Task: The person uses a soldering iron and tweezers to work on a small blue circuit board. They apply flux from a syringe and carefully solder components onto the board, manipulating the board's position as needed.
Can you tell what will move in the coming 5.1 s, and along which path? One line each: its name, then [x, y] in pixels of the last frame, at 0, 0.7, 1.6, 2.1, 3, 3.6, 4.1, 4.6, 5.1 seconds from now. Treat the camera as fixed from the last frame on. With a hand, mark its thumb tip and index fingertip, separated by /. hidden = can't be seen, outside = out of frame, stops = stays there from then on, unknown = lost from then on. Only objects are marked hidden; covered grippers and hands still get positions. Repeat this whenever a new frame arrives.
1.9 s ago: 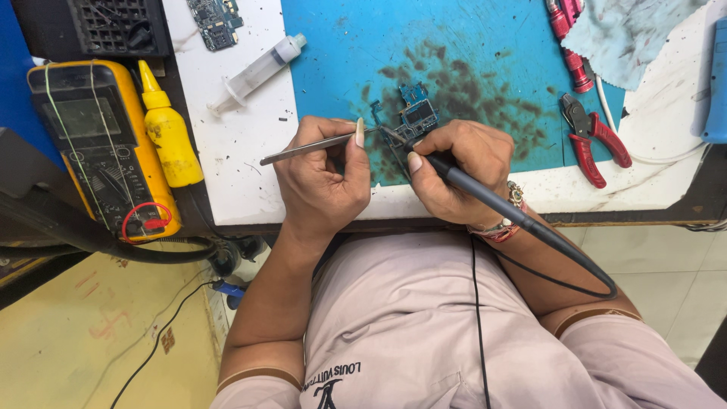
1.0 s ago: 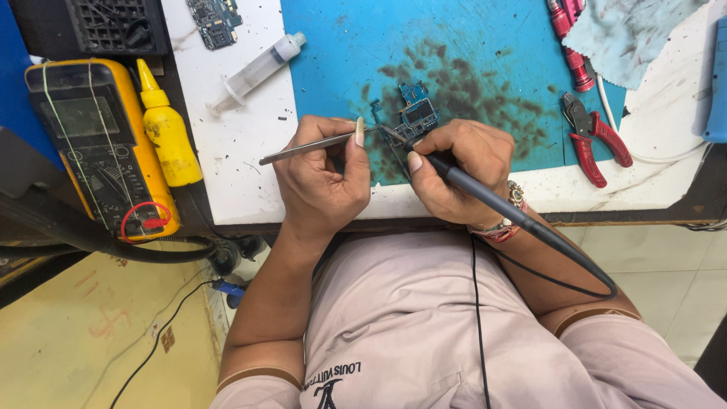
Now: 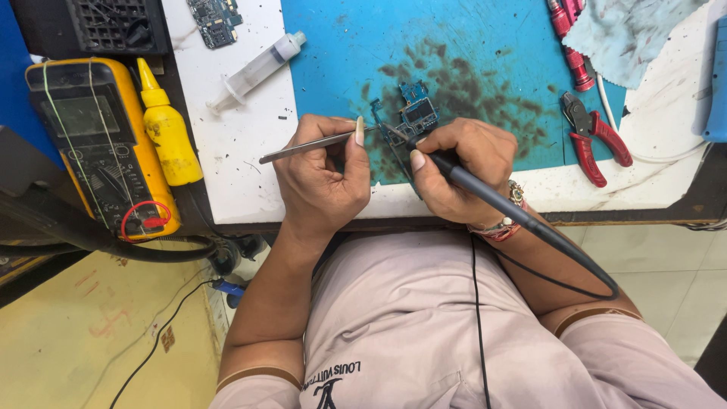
black soldering iron: [483, 191] [481, 192] [480, 192] [481, 193] [486, 191] [550, 143] [511, 109] stops
metal tweezers: [318, 143] [318, 144] [318, 144] [317, 145] [319, 143] [321, 147] [327, 164] [516, 226] [512, 185]
clear flux syringe: [258, 70] [258, 70] [258, 70] [258, 70] [258, 70] [258, 70] [258, 70] [258, 70] [316, 118]
left hand: [355, 131]/[349, 131] [356, 133]/[349, 131] [355, 132]/[349, 132] [356, 133]/[348, 133] [357, 132]/[349, 133] [361, 135]/[354, 133] [374, 144]/[362, 135] [379, 175]/[360, 134] [336, 125]/[321, 103]
right hand: [417, 152]/[430, 149] [415, 155]/[430, 151] [414, 152]/[428, 150] [414, 156]/[428, 151] [420, 150]/[436, 147] [500, 106]/[514, 101] [558, 123]/[561, 102] [445, 184]/[451, 168] [477, 177]/[478, 152]

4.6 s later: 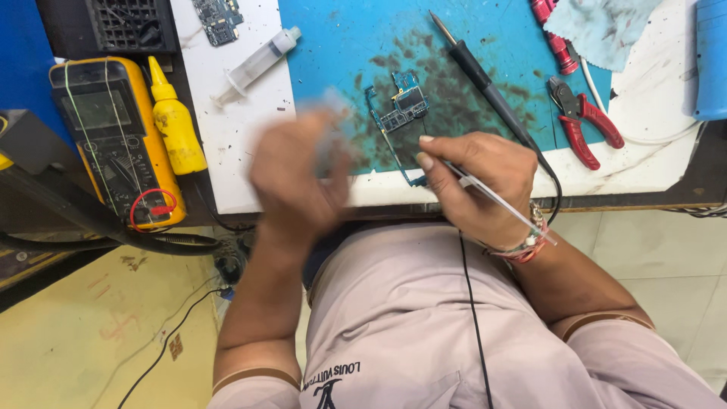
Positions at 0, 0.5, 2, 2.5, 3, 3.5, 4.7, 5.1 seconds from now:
metal tweezers: [491, 194] [484, 153] [475, 158] [475, 156] [479, 145] [462, 128] [433, 145] [429, 143]
clear flux syringe: [257, 65] [302, 103] [370, 127] [372, 125] [373, 122] [275, 76] [264, 75] [264, 75]
left hand: [355, 146]/[334, 104] [316, 103]/[300, 80] [374, 125]/[359, 111] [376, 126]/[358, 110] [377, 124]/[359, 107] [283, 86]/[263, 59] [378, 140]/[358, 92] [377, 140]/[358, 91]
right hand: [422, 158]/[425, 139] [450, 147]/[450, 122] [431, 147]/[435, 126] [435, 149]/[438, 125] [453, 144]/[453, 119] [436, 128]/[442, 101] [407, 135]/[411, 121] [403, 134]/[409, 121]

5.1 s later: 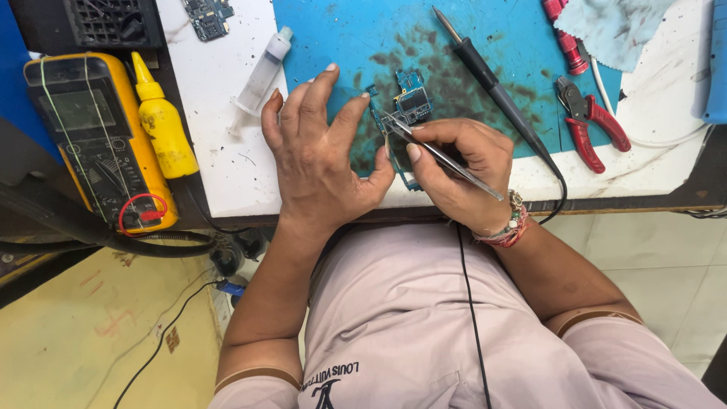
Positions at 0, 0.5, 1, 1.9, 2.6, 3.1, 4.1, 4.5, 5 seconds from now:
black soldering iron: [496, 92] [496, 92] [496, 92] [496, 92] [504, 87] [698, 103] [471, 163] [472, 172] [471, 174]
metal tweezers: [442, 157] [441, 154] [445, 162] [443, 193] [281, 131] [294, 130] [299, 122] stops
left hand: [386, 151]/[365, 100] [385, 152]/[364, 100] [386, 151]/[365, 101] [393, 167]/[408, 142] [342, 125]/[322, 111] [349, 124]/[332, 111] [348, 109]/[334, 102] stops
right hand: [414, 147]/[421, 133] [415, 145]/[422, 130] [415, 148]/[422, 136] [409, 178]/[425, 170] [505, 99]/[497, 94] [667, 70]/[660, 51] [421, 134]/[432, 123] [417, 138]/[433, 133] [415, 140]/[430, 138]

